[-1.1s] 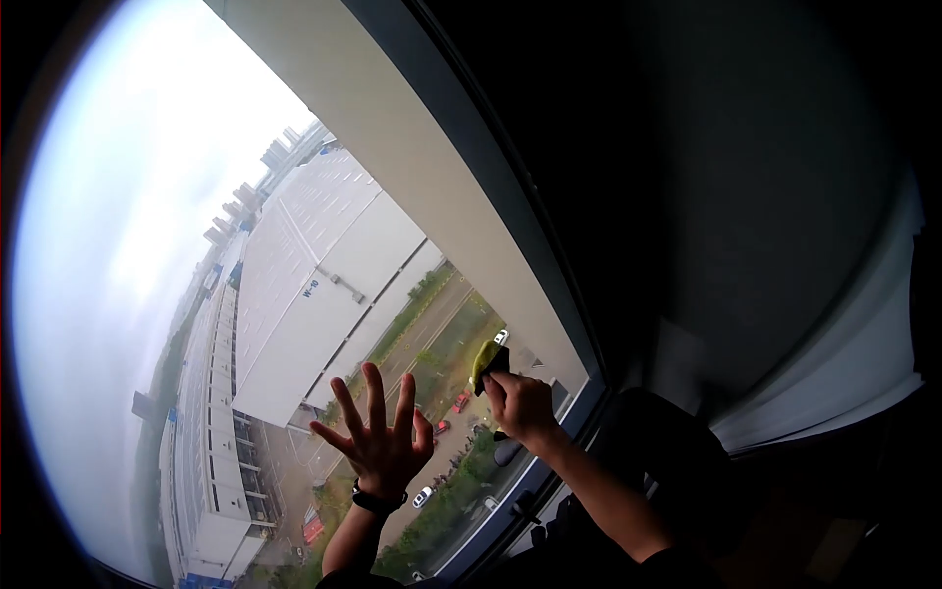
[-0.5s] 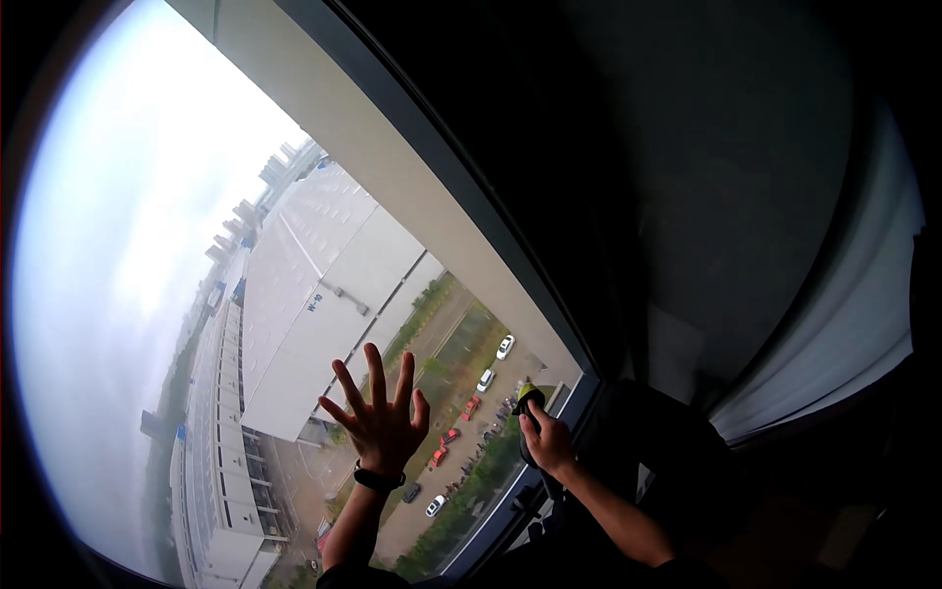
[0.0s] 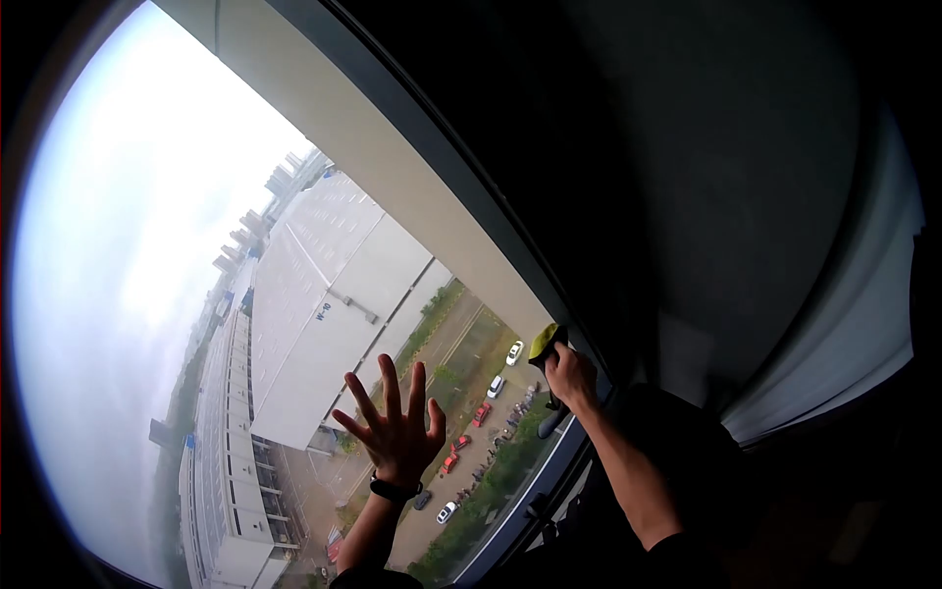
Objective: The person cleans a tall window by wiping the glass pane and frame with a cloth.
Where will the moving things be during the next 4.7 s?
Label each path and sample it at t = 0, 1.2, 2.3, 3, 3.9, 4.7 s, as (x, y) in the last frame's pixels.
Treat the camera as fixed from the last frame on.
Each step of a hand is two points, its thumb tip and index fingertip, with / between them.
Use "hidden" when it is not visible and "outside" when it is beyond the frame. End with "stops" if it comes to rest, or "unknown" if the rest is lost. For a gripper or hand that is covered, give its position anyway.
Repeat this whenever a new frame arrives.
yellow-green cloth wiper with black handle: (548, 346) (474, 364) (557, 380) (484, 364) (508, 411) (467, 406)
left hand: (424, 406)/(417, 363) (379, 429)/(352, 391) (386, 419)/(356, 385) (392, 421)/(365, 385) unknown
right hand: (546, 354)/(550, 353) (476, 397)/(470, 369) (553, 394)/(556, 376) (488, 383)/(487, 370) (505, 427)/(510, 422) (460, 435)/(451, 401)

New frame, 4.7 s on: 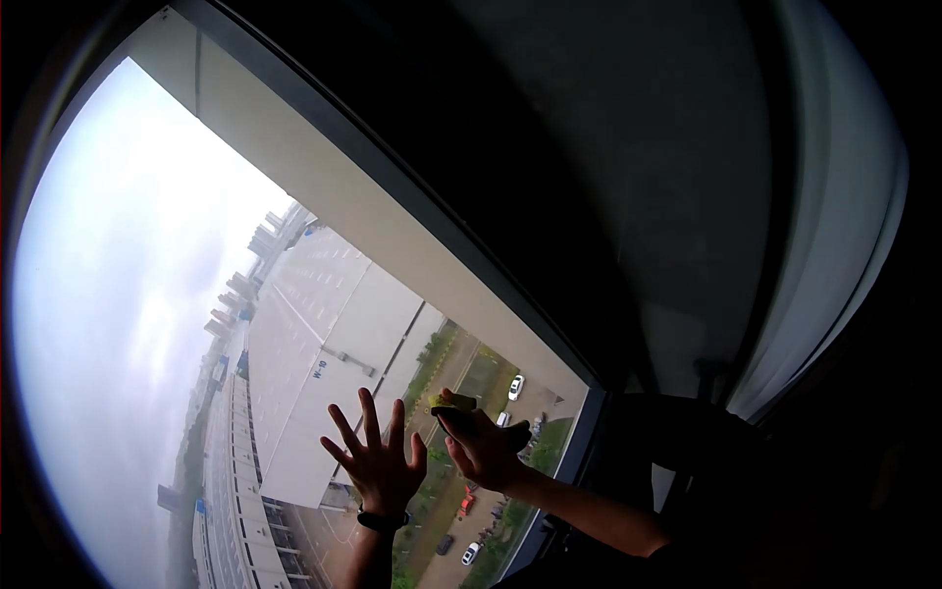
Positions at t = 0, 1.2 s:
yellow-green cloth wiper with black handle: (455, 409) (530, 365)
right hand: (453, 438)/(440, 406) (522, 380)/(523, 366)

